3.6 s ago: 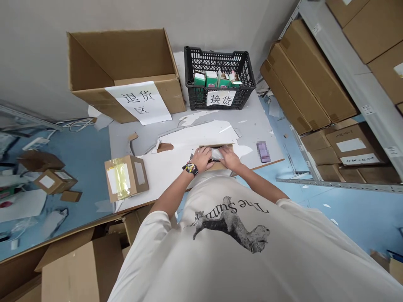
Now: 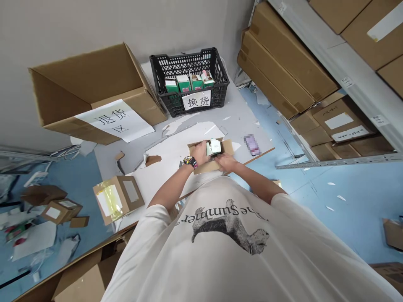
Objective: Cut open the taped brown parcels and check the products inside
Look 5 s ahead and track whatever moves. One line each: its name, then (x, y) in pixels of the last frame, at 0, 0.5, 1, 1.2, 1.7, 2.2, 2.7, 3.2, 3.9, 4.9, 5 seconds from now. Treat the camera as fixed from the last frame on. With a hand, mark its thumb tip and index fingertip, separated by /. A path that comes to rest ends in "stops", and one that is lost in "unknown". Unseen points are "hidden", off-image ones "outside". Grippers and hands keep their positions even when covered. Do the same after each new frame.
open brown cardboard parcel: (212, 155) (210, 148) (203, 143) (202, 143) (198, 147) stops
green and white product box: (214, 148) (190, 141) (176, 153) (184, 164) (203, 171) (199, 168) (196, 169) (192, 170) stops
left hand: (210, 155)/(209, 144) (195, 142)/(182, 134) (181, 154)/(170, 148) (191, 166)/(179, 161) (207, 176)/(199, 167) (201, 174)/(195, 164) (202, 174)/(195, 167) (198, 172)/(190, 167) (195, 176)/(187, 162) stops
right hand: (221, 168)/(217, 162) (217, 161)/(213, 153) (216, 159)/(208, 141) (216, 159)/(209, 143) (212, 176)/(202, 162) (206, 174)/(198, 161) (200, 174)/(194, 165) (195, 172)/(185, 165) (196, 168)/(193, 167) (194, 172)/(189, 166) (192, 172)/(188, 165)

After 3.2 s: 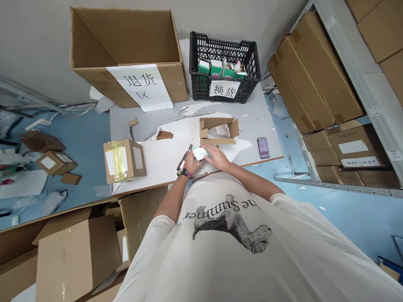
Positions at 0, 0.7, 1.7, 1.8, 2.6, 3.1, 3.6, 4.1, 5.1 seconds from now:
cream bottle with silver lid: hidden (201, 152) (200, 154) (200, 151) (209, 134) (211, 130) (207, 126) (214, 124) (213, 127)
left hand: (205, 158)/(199, 151) (202, 161)/(197, 146) (203, 161)/(199, 146) (203, 159)/(199, 146) (204, 161)/(198, 145) (190, 134)/(199, 136) (203, 140)/(185, 125) (204, 141)/(192, 123) (187, 135)/(193, 130)
right hand: (205, 156)/(197, 147) (206, 154)/(203, 151) (202, 157)/(199, 150) (202, 155)/(199, 148) (214, 131)/(218, 123) (225, 119)/(225, 117) (229, 123)/(224, 114) (232, 117)/(233, 105) (225, 124)/(232, 98)

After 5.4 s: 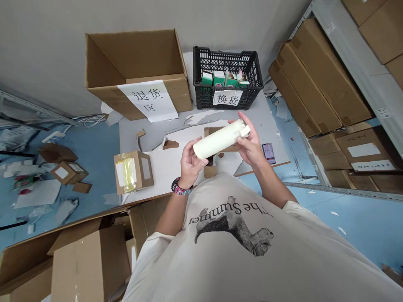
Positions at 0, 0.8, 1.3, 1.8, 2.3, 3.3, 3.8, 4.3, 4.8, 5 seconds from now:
cream bottle with silver lid: (220, 139) (210, 140) (212, 144) (214, 160) (212, 146) (234, 150) (225, 155) (212, 158) stops
left hand: (208, 161)/(197, 140) (191, 151)/(189, 141) (200, 162)/(184, 143) (215, 168)/(202, 148) (199, 162)/(190, 145) (208, 169)/(211, 158) stops
right hand: (233, 137)/(235, 112) (221, 152)/(228, 118) (224, 155)/(231, 119) (212, 169)/(207, 150) (227, 148)/(230, 125) (241, 149)/(246, 135) (228, 156)/(228, 141) (213, 163)/(204, 151) (212, 166)/(209, 162) (213, 164)/(209, 160)

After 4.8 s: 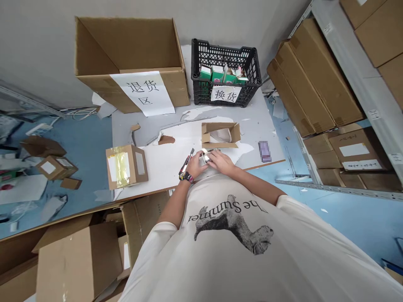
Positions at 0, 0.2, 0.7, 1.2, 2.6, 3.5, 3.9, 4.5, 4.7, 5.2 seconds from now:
green and white product box: (205, 159) (205, 159) (205, 159) (206, 159) (213, 154) (229, 61) (211, 25) (199, 54) (198, 60) (197, 67)
cream bottle with silver lid: (206, 157) (206, 156) hidden hidden (212, 154) (229, 59) (210, 21) (199, 52) (198, 58) hidden
left hand: (207, 164)/(205, 152) (207, 164)/(205, 152) (208, 165)/(205, 153) (209, 163)/(207, 153) (214, 164)/(213, 151) (229, 76)/(224, 59) (208, 44)/(206, 20) (200, 62)/(194, 48) (199, 63)/(195, 49) (196, 59)/(193, 44)
right hand: (209, 162)/(206, 158) (209, 160)/(206, 157) (207, 155)/(202, 154) (208, 155)/(207, 157) (216, 164)/(215, 141) (227, 66)/(229, 47) (207, 32)/(209, 13) (198, 62)/(198, 51) (197, 68)/(197, 59) (197, 76)/(195, 68)

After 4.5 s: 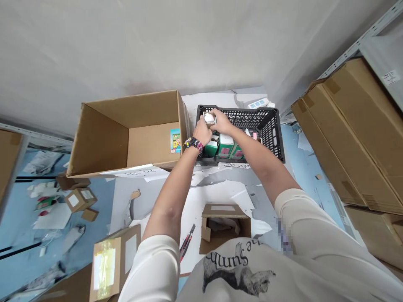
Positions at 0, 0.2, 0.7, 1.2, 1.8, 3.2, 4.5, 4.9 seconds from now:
open brown cardboard parcel: (225, 227) (225, 227) (225, 227) (225, 227) (225, 227) (227, 215) (254, 243) (244, 248)
green and white product box: (210, 121) (209, 125) (207, 133) (209, 136) (212, 132) (215, 133) stops
left hand: (211, 130)/(204, 114) (209, 131)/(206, 115) (205, 130)/(203, 114) (206, 135)/(208, 124) (211, 137)/(212, 123) (207, 214)/(208, 213) (228, 234)/(229, 228) (224, 242)/(223, 236)
right hand: (208, 128)/(208, 117) (208, 131)/(208, 122) (207, 140)/(206, 131) (209, 143)/(206, 131) (211, 135)/(208, 123) (234, 232)/(234, 213) unknown

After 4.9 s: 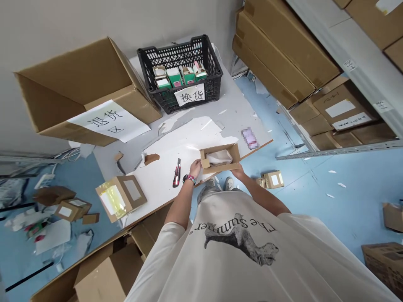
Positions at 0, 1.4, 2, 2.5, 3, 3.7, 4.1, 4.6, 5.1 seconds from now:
open brown cardboard parcel: (220, 158) (218, 158) (240, 154) (310, 176) (290, 170) hidden hidden hidden hidden
left hand: (203, 159)/(203, 159) (201, 150)/(203, 151) (221, 143)/(223, 144) (291, 156)/(287, 154) (276, 151)/(271, 148) (208, 157)/(206, 156) (162, 177)/(163, 175) (137, 196)/(118, 199) (138, 196)/(111, 199)

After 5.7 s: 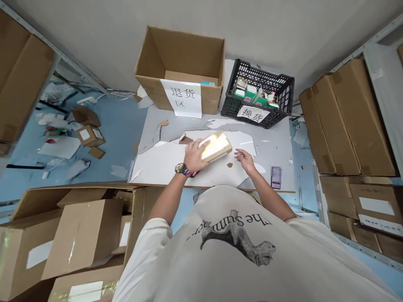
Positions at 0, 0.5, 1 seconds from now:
brown parcel with yellow tape: (213, 149) (236, 161) (232, 160)
left hand: (212, 163)/(210, 143) (234, 170)/(234, 157) (199, 171)/(196, 170)
right hand: (237, 153)/(235, 150) (247, 168)/(246, 158) (245, 168)/(245, 157)

